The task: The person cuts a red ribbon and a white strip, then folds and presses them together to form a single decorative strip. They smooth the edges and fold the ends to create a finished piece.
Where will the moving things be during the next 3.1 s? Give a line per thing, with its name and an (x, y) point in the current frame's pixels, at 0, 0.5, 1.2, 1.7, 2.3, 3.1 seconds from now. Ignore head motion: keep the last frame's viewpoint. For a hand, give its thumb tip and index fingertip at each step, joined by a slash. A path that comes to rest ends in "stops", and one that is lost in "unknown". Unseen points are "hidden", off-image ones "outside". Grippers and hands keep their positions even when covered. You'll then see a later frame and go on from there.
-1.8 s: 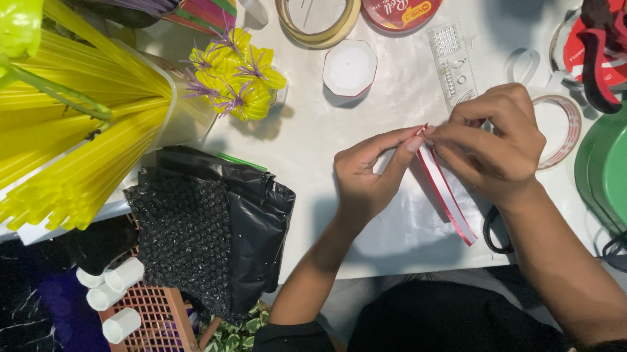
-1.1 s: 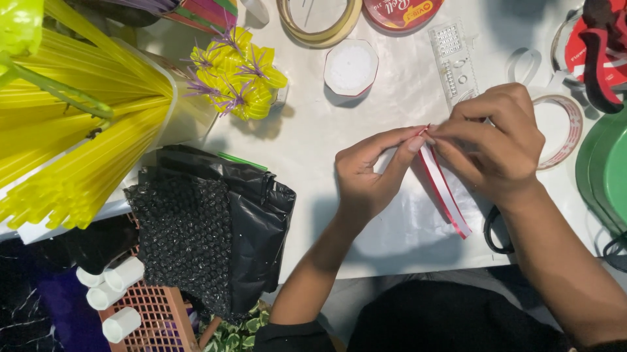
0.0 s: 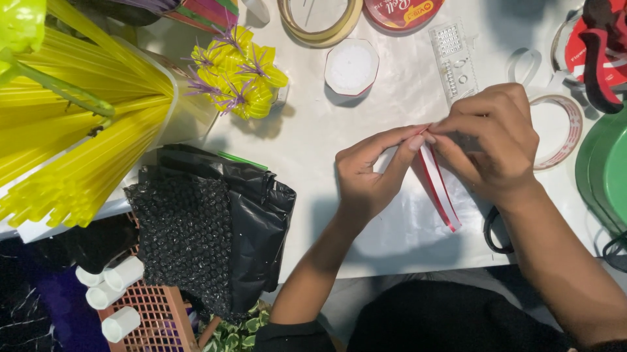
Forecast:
red ribbon: (440, 182) (440, 182) (450, 194) (449, 192) (445, 191) (437, 178)
white tape backing strip: (437, 181) (441, 181) (452, 190) (451, 188) (448, 188) (427, 146)
left hand: (418, 140)/(423, 130) (419, 140)/(421, 131) (402, 132)/(404, 139) (393, 129)/(402, 137) (394, 132)/(400, 135) (362, 114)/(371, 113)
right hand: (429, 130)/(440, 122) (432, 126)/(440, 122) (419, 135)/(419, 134) (421, 133)/(419, 135) (422, 132)/(420, 131) (455, 143)/(447, 142)

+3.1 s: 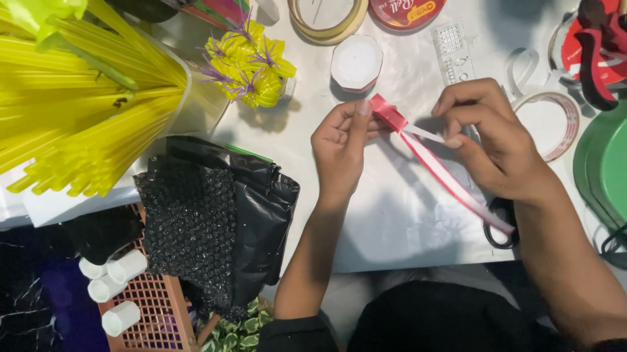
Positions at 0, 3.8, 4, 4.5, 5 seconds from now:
red ribbon: (437, 170) (426, 151) (425, 148) (429, 153) (430, 185)
white tape backing strip: (427, 137) (537, 68) (520, 64) (494, 72) (494, 72)
left hand: (365, 107)/(374, 107) (372, 109)/(378, 114) (376, 109)/(380, 113) (383, 114)/(388, 116) (408, 137)/(413, 136)
right hand: (454, 133)/(446, 133) (604, 19)/(597, 33) (553, 38)/(552, 39) (548, 66)/(536, 45) (442, 136)/(432, 128)

